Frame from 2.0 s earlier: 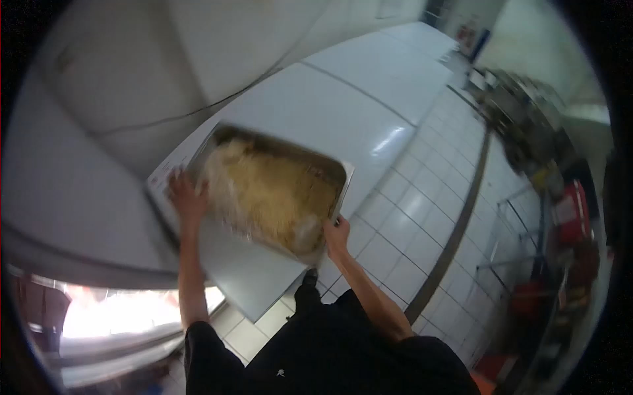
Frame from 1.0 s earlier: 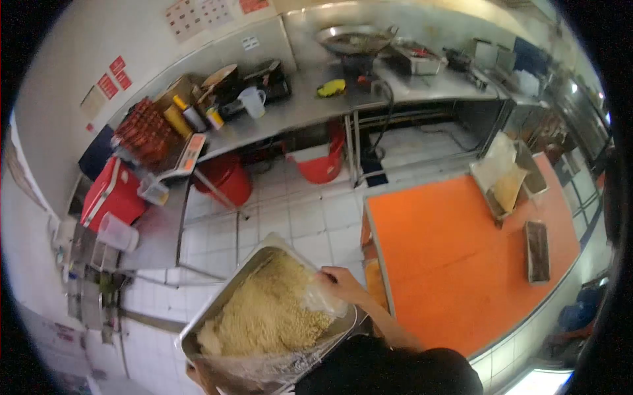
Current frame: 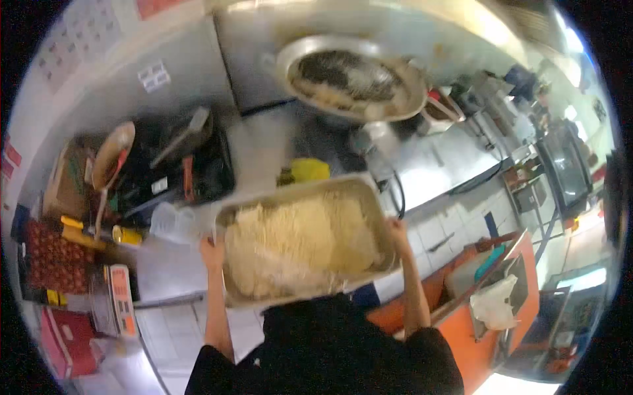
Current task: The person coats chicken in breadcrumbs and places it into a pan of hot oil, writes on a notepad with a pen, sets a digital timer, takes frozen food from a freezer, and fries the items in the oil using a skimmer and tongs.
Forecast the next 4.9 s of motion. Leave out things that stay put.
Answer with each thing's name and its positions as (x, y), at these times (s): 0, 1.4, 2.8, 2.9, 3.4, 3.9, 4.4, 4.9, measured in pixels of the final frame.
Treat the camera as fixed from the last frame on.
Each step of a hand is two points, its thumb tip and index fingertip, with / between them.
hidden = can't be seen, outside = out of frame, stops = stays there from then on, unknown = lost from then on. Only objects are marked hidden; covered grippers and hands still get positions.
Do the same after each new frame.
clear plastic wrap: (282, 274) (253, 262) stops
handful of breaded chicken: (249, 219) (249, 219) (249, 219) (249, 219) (241, 215) (264, 220) (286, 240) (309, 251)
left hand: (220, 233)/(214, 233) (330, 236)/(326, 233) (300, 211)/(291, 202) (273, 206)/(269, 205) (272, 203)/(260, 201) (300, 194)/(289, 191) (325, 216)/(314, 203) (332, 233)/(318, 218)
right hand: (385, 218)/(383, 224) (340, 248)/(332, 235) (311, 257)/(312, 253) (316, 255)/(319, 251) (375, 205)/(382, 198) (371, 211)/(376, 207) stops

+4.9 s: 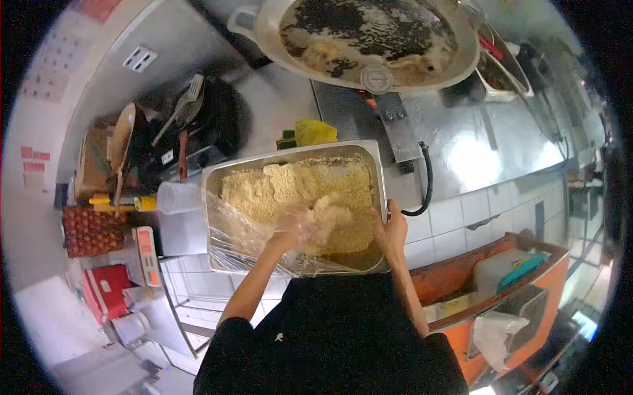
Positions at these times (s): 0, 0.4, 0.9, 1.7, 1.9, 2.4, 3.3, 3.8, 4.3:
handful of breaded chicken: (329, 213) (331, 213) (286, 176) (317, 184) (324, 186) (312, 183) (281, 182) (305, 203) (253, 171)
left hand: (321, 226)/(311, 203) (338, 214)/(329, 203) (298, 190)/(284, 169) (321, 203)/(306, 190) (325, 195)/(311, 180) (319, 195)/(298, 175) (287, 196)/(270, 178) (304, 213)/(296, 192) (258, 183)/(244, 186)
right hand: (376, 207)/(385, 202) (373, 207)/(381, 204) (373, 208)/(382, 204) (374, 207)/(381, 203) (375, 207)/(382, 200) (375, 208)/(382, 200) (376, 210)/(384, 200) (377, 209)/(384, 197) (340, 216)/(351, 191)

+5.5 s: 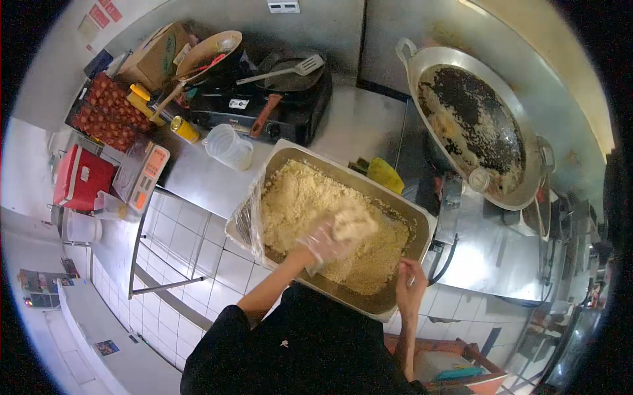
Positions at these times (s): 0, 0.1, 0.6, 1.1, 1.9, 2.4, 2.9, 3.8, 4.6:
handful of breaded chicken: (354, 225) (370, 239) (380, 245) (351, 217) (329, 212) (349, 241) (392, 216) (515, 180) hidden
left hand: (355, 240)/(349, 220) (364, 247)/(359, 233) (378, 253)/(379, 241) (346, 226)/(335, 208) (328, 229)/(326, 203) (346, 259)/(358, 241) (401, 236)/(392, 206) (522, 161)/(523, 146) (296, 191)/(289, 184)
right hand: (398, 263)/(399, 259) (411, 263)/(412, 260) (411, 263)/(411, 265) (409, 265)/(409, 267) (408, 264)/(409, 266) (416, 268)/(414, 270) (454, 310)/(445, 311) (438, 277)/(433, 278) (432, 247)/(435, 252)

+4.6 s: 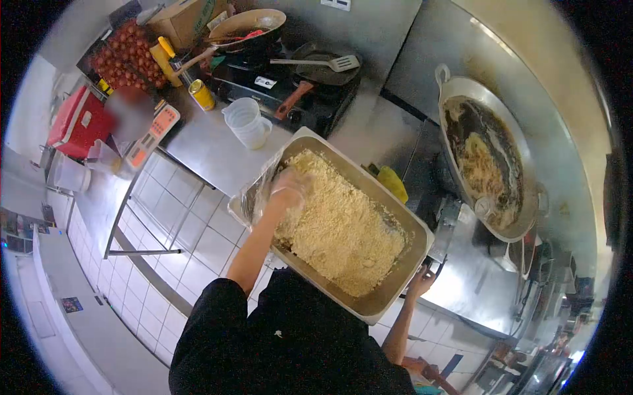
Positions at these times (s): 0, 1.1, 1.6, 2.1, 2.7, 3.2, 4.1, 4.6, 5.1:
handful of breaded chicken: (300, 180) (339, 187) (339, 183) (336, 207) (340, 216) (338, 229) (315, 176) (327, 200) (312, 171)
left hand: (308, 181)/(302, 172) (338, 211)/(339, 188) (340, 187)/(333, 164) (336, 218)/(327, 199) (338, 226)/(340, 208) (336, 237)/(337, 212) (325, 193)/(313, 174) (331, 206)/(323, 186) (315, 171)/(310, 161)
right hand: (424, 262)/(425, 268) (421, 265)/(414, 267) stops

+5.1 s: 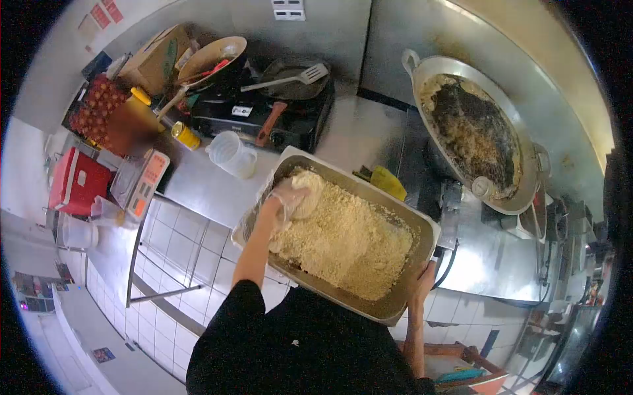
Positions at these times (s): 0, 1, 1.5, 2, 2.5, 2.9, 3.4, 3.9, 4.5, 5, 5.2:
handful of breaded chicken: (306, 189) (313, 189) (338, 232) (344, 220) (341, 219) (470, 155) (511, 135) (524, 175) hidden hidden hidden
left hand: (307, 189)/(301, 179) (313, 186)/(294, 177) (329, 245)/(336, 224) (345, 236)/(352, 214) (354, 231)/(357, 212) (469, 192)/(478, 160) (498, 153)/(510, 140) (534, 161)/(529, 148) (318, 190)/(317, 182) (344, 209)/(334, 197) (353, 231)/(355, 205)
right hand: (423, 260)/(424, 261) (426, 257)/(426, 260) (426, 259)/(427, 259) (427, 258)/(427, 260) (454, 284)/(451, 283) (459, 308)/(457, 307) (462, 323)/(460, 323) (454, 317)/(450, 318) (427, 263)/(427, 265) (424, 256)/(426, 259) (423, 258)/(429, 258)

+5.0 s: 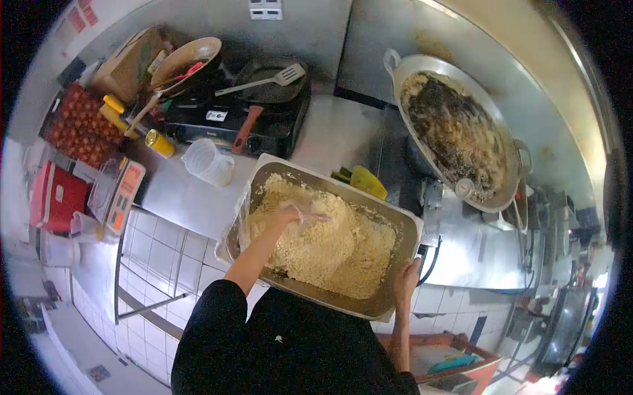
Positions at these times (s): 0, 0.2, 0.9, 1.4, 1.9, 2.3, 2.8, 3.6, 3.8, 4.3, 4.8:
handful of breaded chicken: hidden hidden hidden (354, 272) (335, 219) (356, 234) (382, 261) (368, 251) (343, 256) (312, 261) (327, 261)
left hand: (325, 215)/(314, 202) (335, 238)/(336, 211) (348, 242)/(343, 227) (359, 275)/(352, 259) (345, 222)/(327, 207) (356, 238)/(342, 218) (377, 265)/(371, 243) (365, 257)/(357, 234) (338, 263)/(327, 238) (307, 264)/(296, 242) (323, 281)/(322, 253)

